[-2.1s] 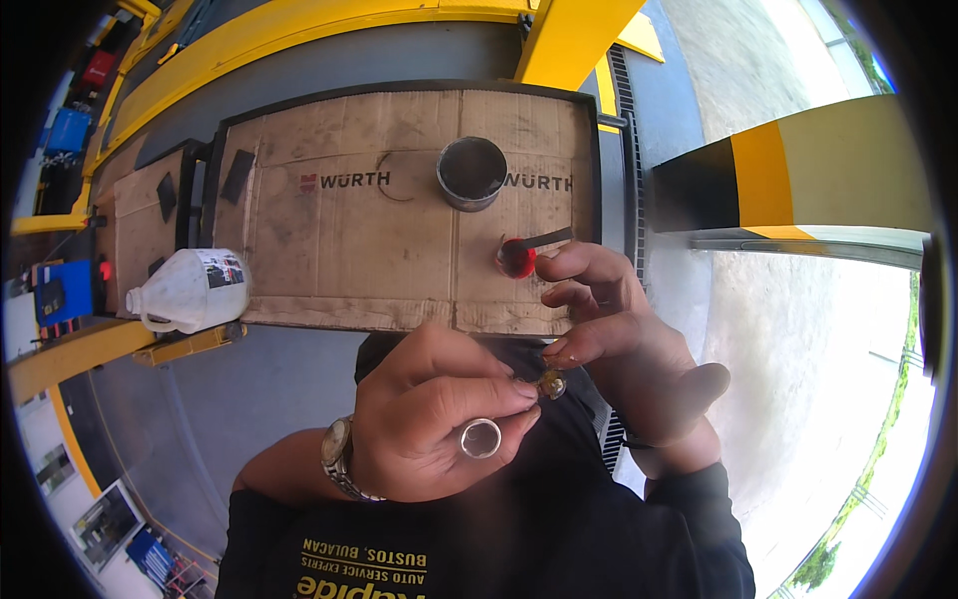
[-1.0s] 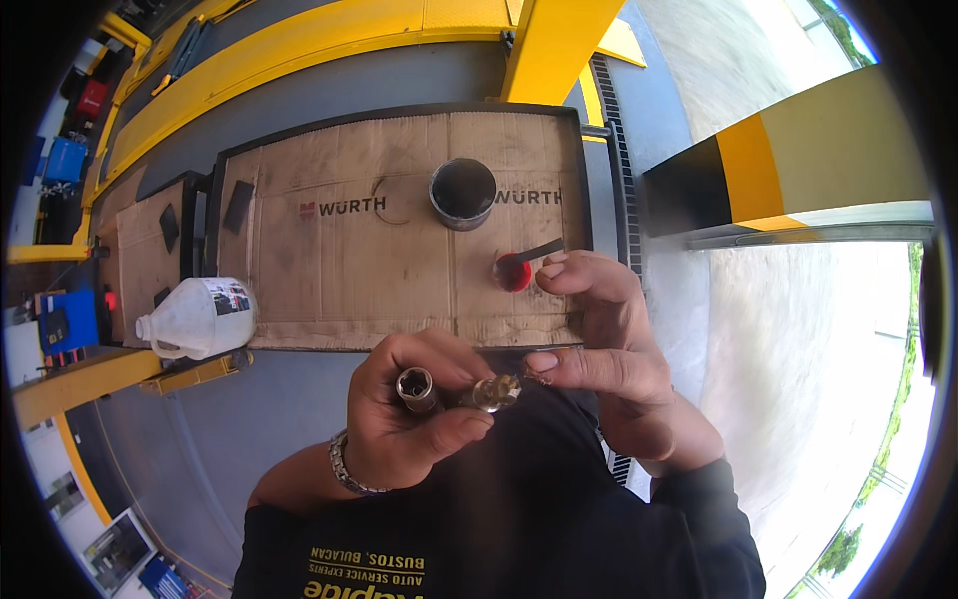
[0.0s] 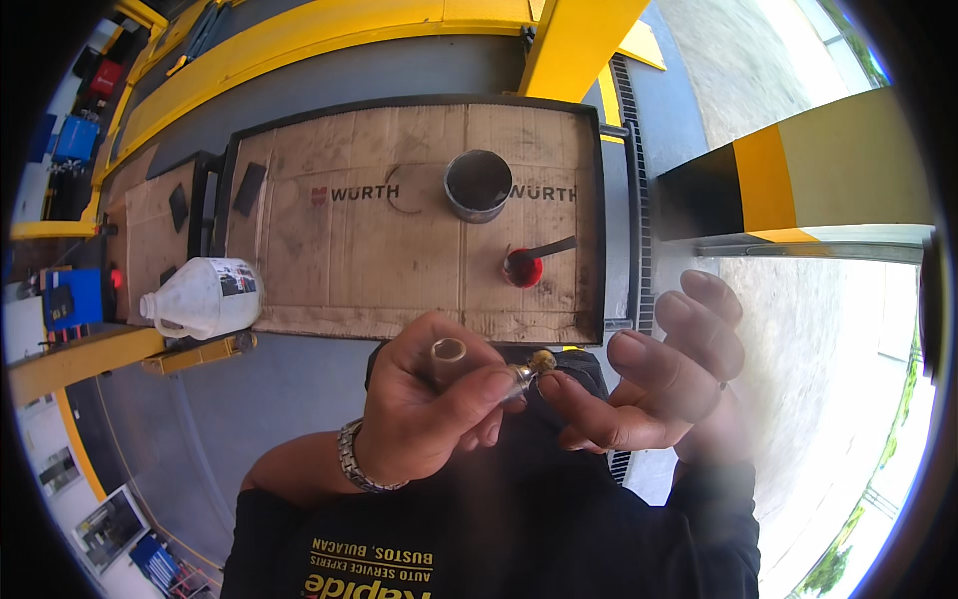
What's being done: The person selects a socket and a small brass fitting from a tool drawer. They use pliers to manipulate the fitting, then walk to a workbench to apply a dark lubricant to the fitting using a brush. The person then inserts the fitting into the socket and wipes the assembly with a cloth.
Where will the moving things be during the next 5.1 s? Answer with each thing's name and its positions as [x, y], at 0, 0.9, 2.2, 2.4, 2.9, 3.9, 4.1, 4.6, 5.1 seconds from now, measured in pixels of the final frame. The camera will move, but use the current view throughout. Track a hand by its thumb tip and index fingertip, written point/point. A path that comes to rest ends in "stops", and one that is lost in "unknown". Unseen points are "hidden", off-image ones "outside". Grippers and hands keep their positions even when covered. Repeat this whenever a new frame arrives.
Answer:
metal socket and brass-tipped fitting: [484, 367] [493, 377] [523, 385] [522, 388] [520, 398] [494, 359] [492, 358] [434, 336] [429, 328]
left hand: [496, 372]/[484, 361] [518, 391]/[497, 373] [535, 420]/[532, 379] [536, 428]/[530, 383] [532, 421]/[523, 385] [516, 385]/[508, 335] [519, 380]/[503, 341] [472, 359]/[426, 329] [455, 346]/[432, 328]
right hand: [566, 418]/[557, 386] [660, 416]/[551, 338] [698, 377]/[550, 321] [694, 403]/[548, 328] [718, 390]/[553, 333] [692, 459]/[550, 345] [687, 450]/[547, 333] [575, 287]/[577, 259] [524, 291]/[528, 273]

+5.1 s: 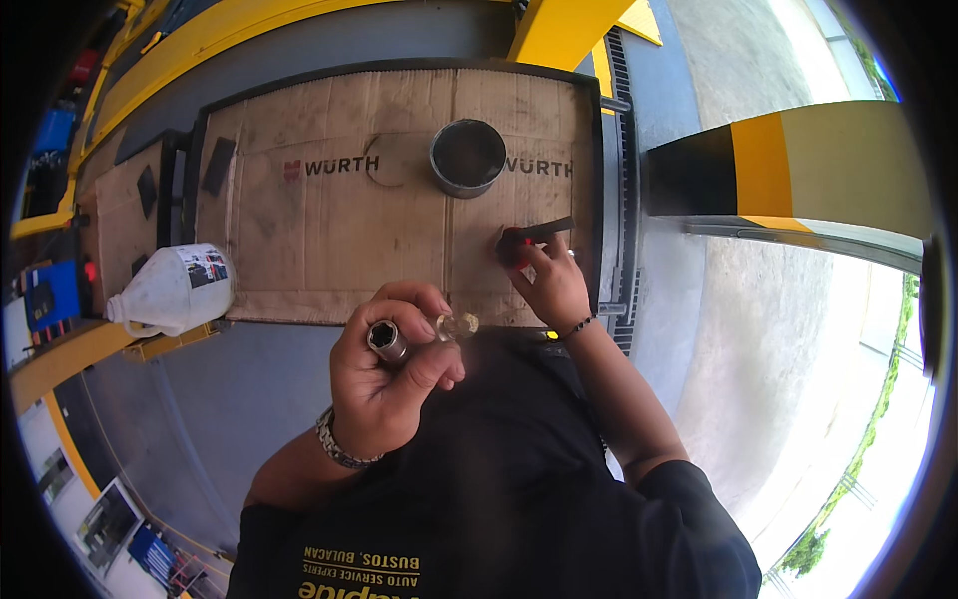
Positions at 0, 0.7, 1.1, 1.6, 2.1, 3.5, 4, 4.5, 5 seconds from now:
metal socket and brass-tipped fitting: [418, 334] [418, 341] [433, 348] [476, 351] [492, 350] [511, 347] [490, 344] [468, 314] [421, 300]
left hand: [448, 354]/[421, 334] [446, 352]/[430, 339] [446, 351]/[455, 347] [459, 344]/[481, 336] [472, 355]/[492, 342] [494, 348]/[522, 335] [475, 341]/[498, 326] [453, 313]/[475, 292] [425, 293]/[439, 288]
right hand: [514, 272]/[519, 253] [509, 273]/[506, 258] [508, 272]/[510, 256] [574, 346]/[555, 314] [595, 400]/[513, 377] [578, 410]/[541, 386] [593, 399]/[537, 379] [532, 408]/[488, 365] [531, 280]/[531, 253]

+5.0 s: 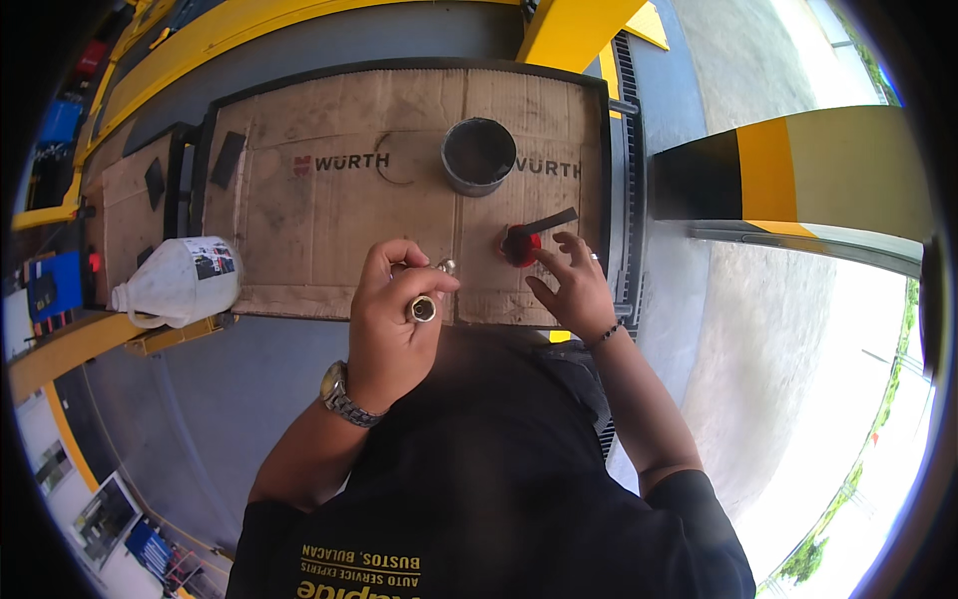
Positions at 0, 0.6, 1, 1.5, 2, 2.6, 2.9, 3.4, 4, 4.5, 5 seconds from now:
metal socket and brass-tipped fitting: [430, 295] [441, 308] [456, 323] [503, 326] [513, 325] [521, 349] [533, 374] [536, 400] [541, 415] [543, 406] [495, 319]
left hand: [434, 288]/[448, 283] [440, 298]/[454, 295] [462, 309]/[480, 281] [499, 335]/[514, 229] [502, 336]/[507, 210] [516, 361]/[524, 222] [526, 393]/[541, 249] [525, 423]/[559, 291] [531, 438]/[580, 305] [525, 423]/[561, 283] [494, 315]/[468, 184]
right hand: [537, 279]/[538, 252] [518, 268]/[522, 251] [523, 267]/[526, 247] [708, 349]/[559, 301] [705, 354]/[513, 316] [669, 395]/[520, 327] [695, 360]/[547, 300] [701, 390]/[554, 346] [665, 525]/[552, 411] [582, 520]/[551, 380] [478, 512]/[540, 341]

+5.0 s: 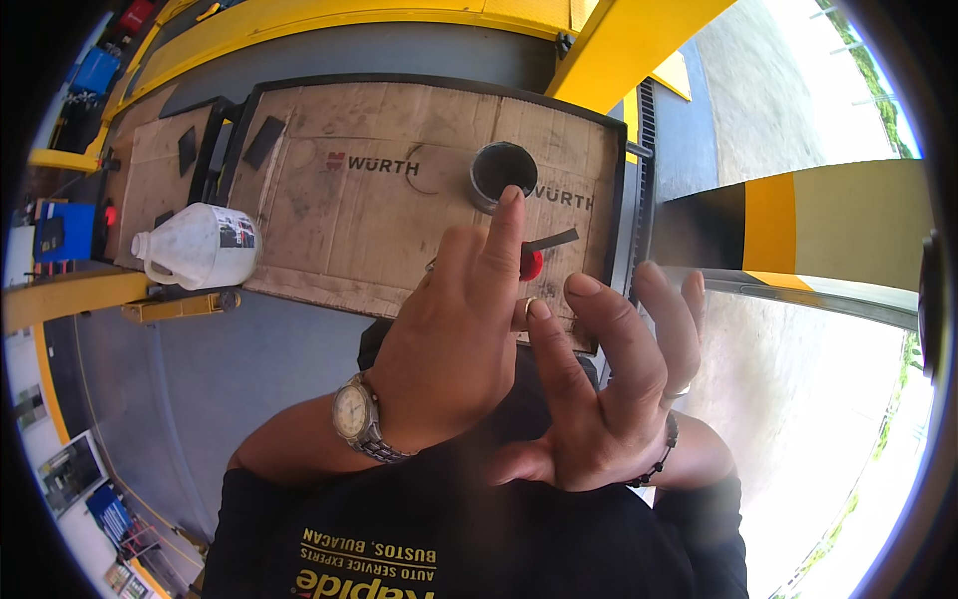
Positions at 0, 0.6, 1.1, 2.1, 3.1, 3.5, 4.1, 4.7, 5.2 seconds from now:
metal socket and brass-tipped fitting: [512, 307] [511, 329] [494, 318] [523, 362] [504, 384] [485, 351] [487, 352] [414, 306] [438, 317]
left hand: [509, 308]/[507, 186] [505, 317]/[514, 206] [474, 306]/[507, 198] [497, 368]/[570, 268] [496, 387]/[540, 365] [485, 338]/[519, 318] [478, 333]/[513, 311] [430, 311]/[437, 291] [450, 326]/[459, 305]
right hand: [477, 479]/[551, 327] [535, 496]/[529, 340] [476, 485]/[502, 359] [543, 470]/[536, 385] [537, 403]/[523, 393] [534, 425]/[537, 396] [535, 396]/[536, 380] [538, 291]/[530, 266] [533, 286]/[544, 270]

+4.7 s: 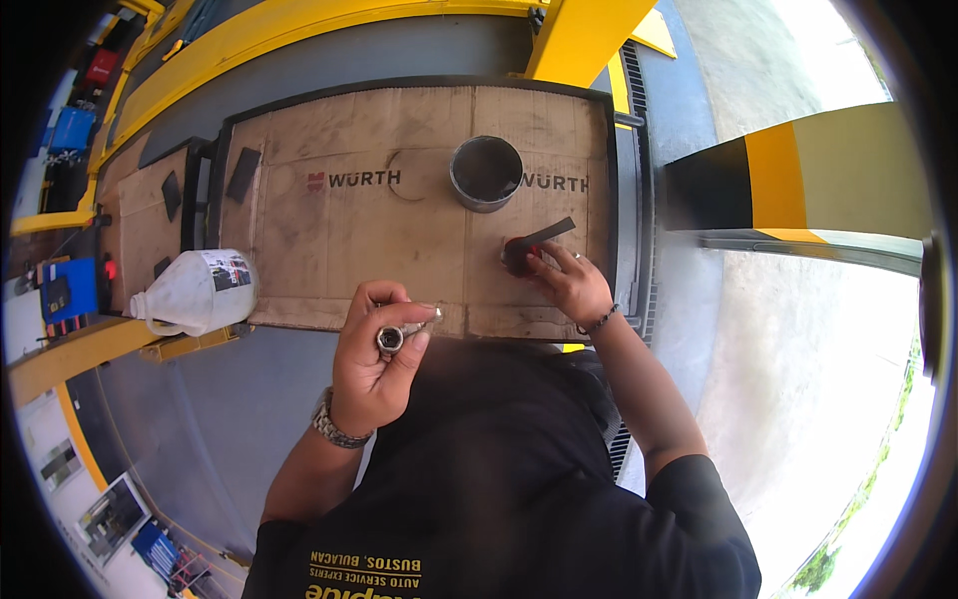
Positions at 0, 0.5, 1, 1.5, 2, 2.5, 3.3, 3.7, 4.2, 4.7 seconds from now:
metal socket and brass-tipped fitting: [406, 332] [432, 339] [427, 331] [325, 383] [274, 536] [246, 554] [204, 560] [178, 560] [163, 556] [160, 568]
small red cup with black applicator stick: [521, 256] [517, 254] [536, 222] [526, 221] [526, 221] hidden hidden hidden hidden hidden
left hand: [423, 334]/[426, 314] [446, 346]/[452, 324] [445, 346]/[451, 315] [347, 394]/[334, 354] [288, 533]/[267, 523] [253, 552]/[238, 548] [207, 558]/[201, 560] [178, 556]/[172, 556] [162, 553]/[160, 555] [158, 565]/[158, 566]
right hand: [542, 283]/[531, 259] [537, 278]/[546, 260] [523, 250]/[548, 223] [591, 354]/[599, 320] [567, 353]/[587, 320] [412, 315]/[429, 272] [173, 481]/[171, 475] [186, 413]/[188, 401] [128, 534]/[130, 535] [116, 562]/[121, 570]

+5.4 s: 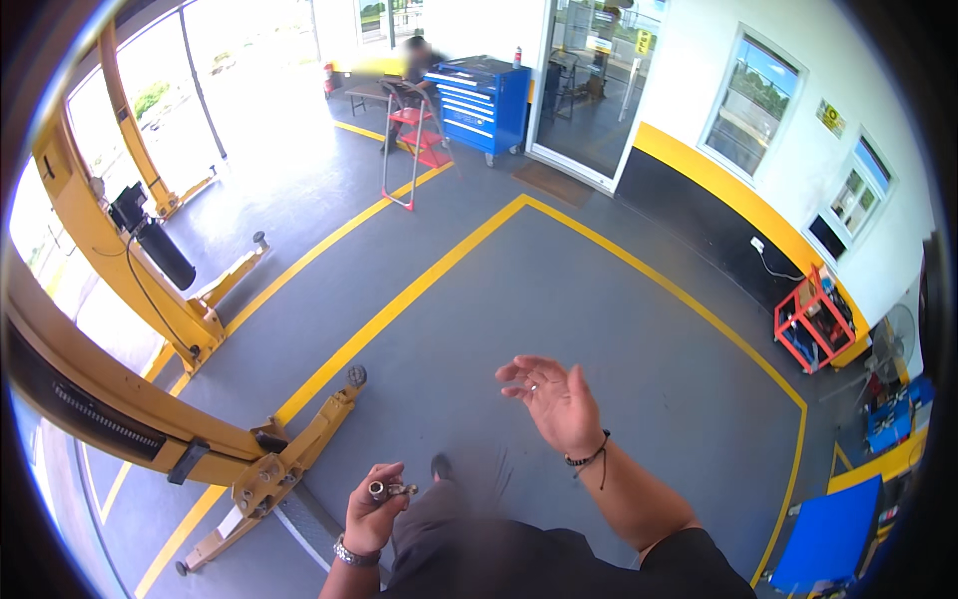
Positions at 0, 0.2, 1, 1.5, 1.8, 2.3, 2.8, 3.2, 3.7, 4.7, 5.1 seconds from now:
metal socket and brass-tipped fitting: [389, 490] [368, 399] [426, 133] [413, 99] [437, 70] [448, 63] [455, 52] [453, 50] [446, 60] stops
left hand: [406, 500]/[399, 468] [381, 407]/[375, 376] [434, 139]/[440, 128] [417, 102]/[417, 96] [440, 72]/[441, 69] [451, 66]/[451, 63] [457, 53]/[459, 52] [454, 51]/[455, 50] [447, 61]/[449, 59] stops
right hand: [575, 365]/[518, 359] [514, 358]/[516, 356] [526, 254]/[533, 252] [466, 145]/[468, 143] [492, 104]/[496, 101] [487, 70]/[489, 67] [486, 72]/[489, 72] [489, 72]/[492, 71] [462, 64]/[463, 61] stops

